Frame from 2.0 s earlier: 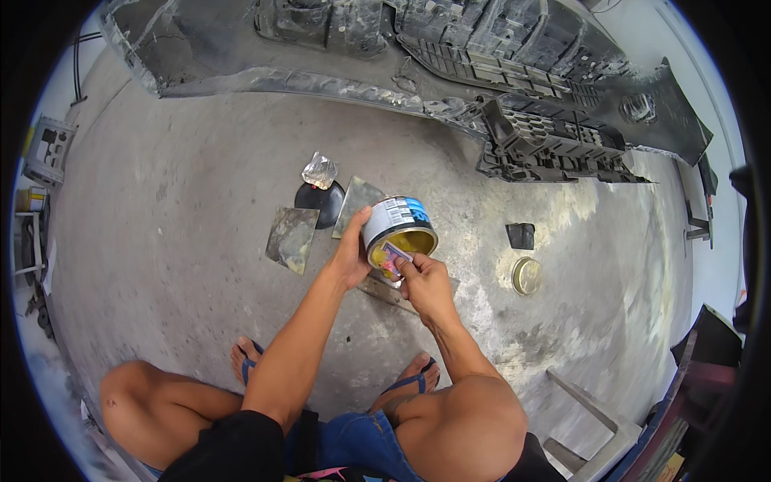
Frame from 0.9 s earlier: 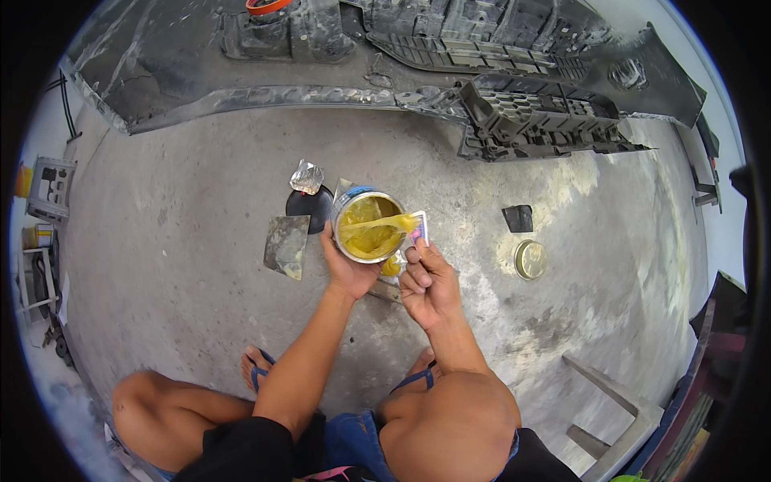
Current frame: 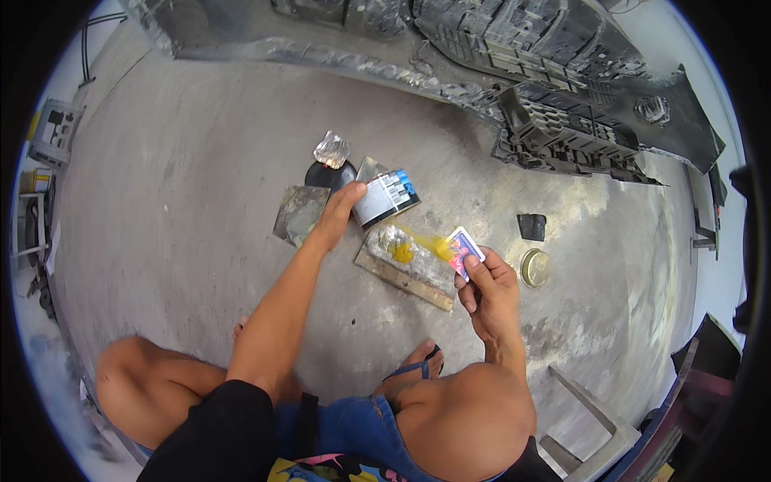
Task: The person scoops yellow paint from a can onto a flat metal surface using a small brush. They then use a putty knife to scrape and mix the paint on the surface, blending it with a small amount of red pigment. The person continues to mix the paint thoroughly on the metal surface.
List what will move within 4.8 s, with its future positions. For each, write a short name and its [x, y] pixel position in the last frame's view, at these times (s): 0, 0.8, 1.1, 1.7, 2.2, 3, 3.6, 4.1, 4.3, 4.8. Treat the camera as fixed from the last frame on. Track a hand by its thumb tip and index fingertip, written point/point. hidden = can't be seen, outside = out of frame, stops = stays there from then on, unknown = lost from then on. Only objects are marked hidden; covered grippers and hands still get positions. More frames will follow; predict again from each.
can of yellow putty: [384, 199] [400, 215] [399, 213] [390, 220] [391, 216] [410, 219] [416, 209] [418, 212] [419, 220] [404, 219]
pink and purple card: [463, 251] [425, 263] [415, 257] [427, 259] [420, 239] [397, 235] [426, 215] [425, 218] [421, 223] [408, 237]
left hand: [359, 184]/[373, 188] [402, 216]/[386, 191] [400, 210]/[384, 189] [385, 209]/[371, 203] [362, 191]/[379, 197] [378, 190]/[410, 212] [384, 180]/[408, 192] [381, 192]/[406, 197] [381, 200]/[406, 205] [364, 203]/[398, 203]
right hand: [467, 254]/[456, 250] [429, 272]/[429, 262] [424, 269]/[419, 254] [429, 269]/[428, 257] [425, 244]/[426, 232] [414, 256]/[403, 237] [440, 228]/[437, 215] [440, 230]/[437, 222] [437, 236]/[434, 230] [419, 238]/[418, 234]

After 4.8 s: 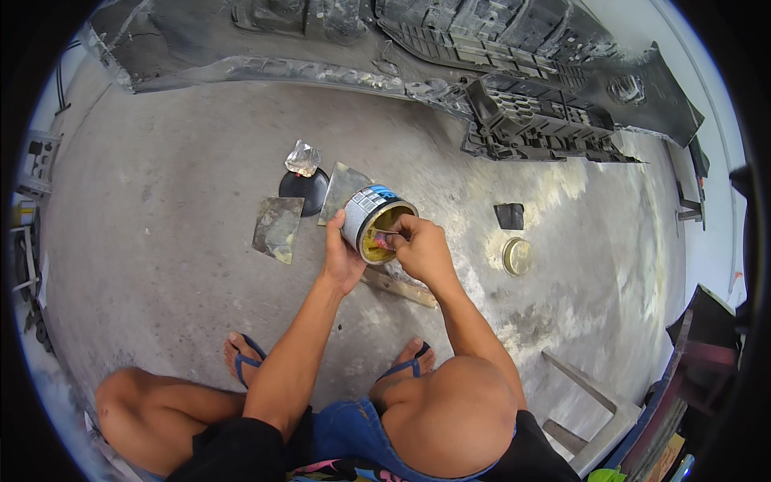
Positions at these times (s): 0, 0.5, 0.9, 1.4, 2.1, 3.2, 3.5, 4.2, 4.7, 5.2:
can of yellow putty: [378, 222] [381, 216] [388, 216] [374, 203] [391, 213] [384, 201] [390, 202] [357, 201] [370, 209] [387, 220]
pink and purple card: [384, 239] [387, 238] [389, 238] [401, 221] [398, 236] [394, 220] [409, 220] [441, 233] [431, 245] [448, 234]
left hand: [338, 209]/[371, 206] [337, 196]/[372, 194] [351, 195]/[377, 197] [329, 188]/[372, 187] [365, 194]/[381, 199] [344, 187]/[371, 187] [352, 194]/[376, 190] [327, 192]/[344, 198] [342, 192]/[358, 202] [351, 197]/[375, 206]
right hand: [395, 238]/[394, 235] [404, 231]/[401, 224] [390, 235]/[384, 231] [408, 226]/[404, 218] [408, 234]/[401, 229] [398, 227]/[392, 225] [411, 226]/[408, 223] [444, 235]/[440, 232] [436, 250]/[431, 245] [453, 233]/[446, 225]

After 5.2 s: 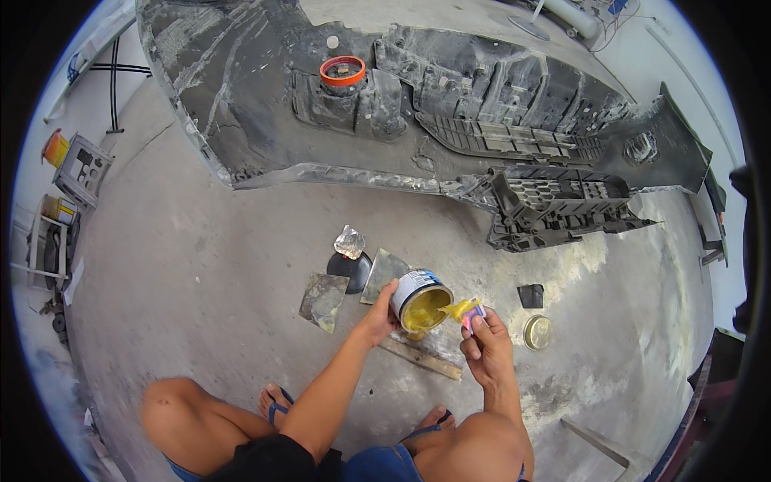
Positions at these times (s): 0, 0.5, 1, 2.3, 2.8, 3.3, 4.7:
can of yellow putty: [420, 301] [354, 278] [368, 284] [452, 277] [460, 276] stops
pink and purple card: [471, 316] [438, 331] [425, 337] [513, 321] [476, 294] [467, 287] [476, 363]
left hand: [391, 280]/[411, 288] [325, 262]/[357, 265] [340, 266]/[371, 270] [419, 263]/[429, 282] [319, 261]/[311, 255] [323, 279]/[314, 269] [348, 233]/[345, 231]
right hand: [476, 315]/[470, 307] [442, 332]/[441, 330] [440, 345]/[434, 335] [515, 329]/[516, 320] [481, 300]/[485, 293] [472, 296]/[470, 287] [481, 367]/[485, 366]

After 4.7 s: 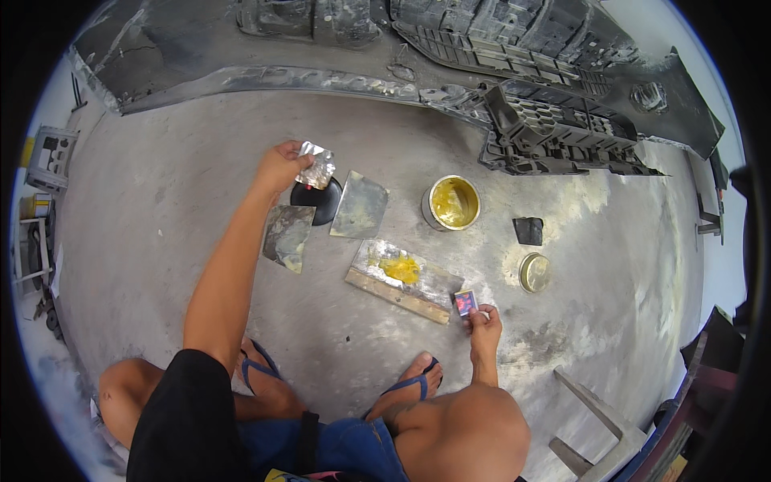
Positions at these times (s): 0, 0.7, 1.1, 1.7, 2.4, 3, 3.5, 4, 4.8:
pink and purple card: [465, 304] [464, 287] [458, 290] stops
crumpled foil hardener tube: [314, 165] [398, 248] [398, 255] [394, 247] [423, 290] [427, 302] [429, 313] [430, 316] [421, 309]
small red tube cap: [308, 188] [374, 220] [414, 240] [416, 257] [419, 277] hidden hidden [442, 298] [460, 255]
left hand: [313, 157]/[311, 155] [393, 244]/[387, 231] [398, 260]/[391, 250] [398, 257]/[396, 248] [421, 302]/[413, 301] [421, 305]/[419, 298] [434, 310]/[422, 306] [433, 313]/[422, 310] [422, 307]/[412, 305]
right hand: [471, 308]/[476, 308] [473, 288]/[475, 284] [468, 291]/[470, 288] [473, 290]/[478, 287] [433, 293]/[434, 288] [439, 293]/[440, 285] [445, 297]/[447, 298] [446, 299]/[446, 296] [458, 261]/[467, 248]

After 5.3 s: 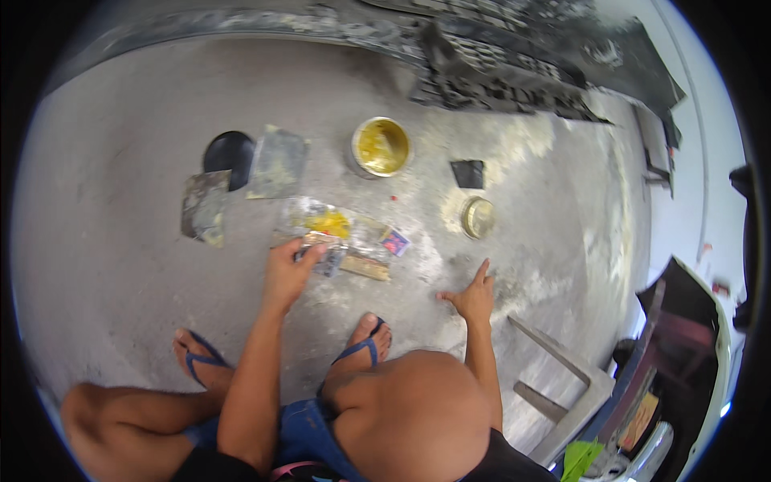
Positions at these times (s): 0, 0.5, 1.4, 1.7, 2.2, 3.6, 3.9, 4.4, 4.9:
crumpled foil hardener tube: [323, 253] [311, 250] [354, 260] [349, 255] [342, 254] [318, 242] [293, 225] [318, 252] [327, 262]
small red tube cap: [393, 198] [393, 198] [393, 198] [393, 198] [393, 198] [393, 198] [383, 211] [367, 236] [348, 247]
left hand: [324, 248]/[320, 248] [313, 244]/[312, 243] [349, 255]/[349, 256] [343, 249]/[342, 252] [338, 246]/[336, 256] [315, 239]/[306, 236] [292, 225]/[284, 219] [321, 252]/[315, 247] [327, 256]/[324, 251]
right hand: [436, 295]/[491, 260] [468, 276]/[486, 274] [360, 256]/[362, 254] [346, 248]/[349, 252] [343, 244]/[344, 251] [401, 216]/[408, 209] [396, 205]/[401, 194] [365, 235]/[364, 229] [352, 248]/[351, 243]

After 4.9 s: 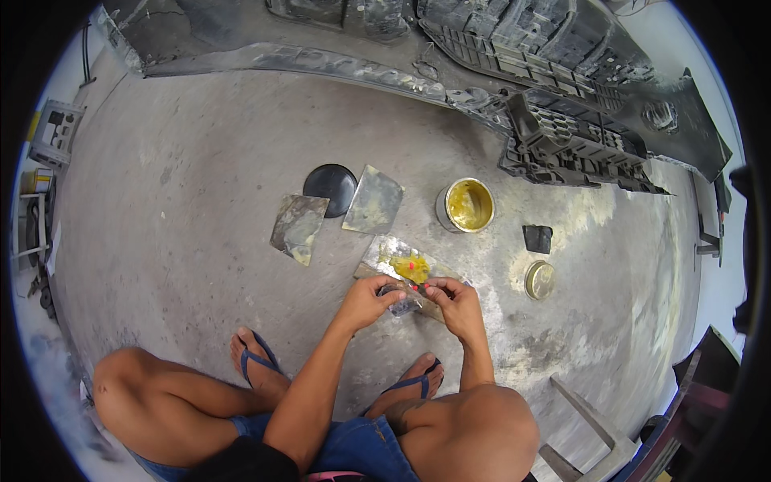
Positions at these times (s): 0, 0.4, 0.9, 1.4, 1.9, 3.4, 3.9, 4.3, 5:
crumpled foil hardener tube: [401, 299] [396, 294] [391, 291] [390, 290] [389, 291] [412, 301] [420, 288] [411, 282] [444, 232]
small red tube cap: [424, 289] [436, 287] [438, 292] [436, 292] [434, 288] hidden [443, 277] [451, 257] [465, 222]
left hand: [403, 294]/[401, 289] [396, 290]/[390, 282] [390, 281]/[385, 277] [389, 279]/[381, 277] [387, 279]/[376, 274] [426, 295]/[420, 285] [432, 280]/[426, 272] [416, 279]/[409, 265] [452, 226]/[446, 216]
right hand: [427, 290]/[427, 286] [434, 286]/[435, 283] [436, 290]/[435, 287] [435, 291]/[434, 288] [434, 288]/[433, 286] [436, 290]/[440, 295] [447, 279]/[449, 276] [429, 269]/[423, 280] [518, 287]/[545, 257]

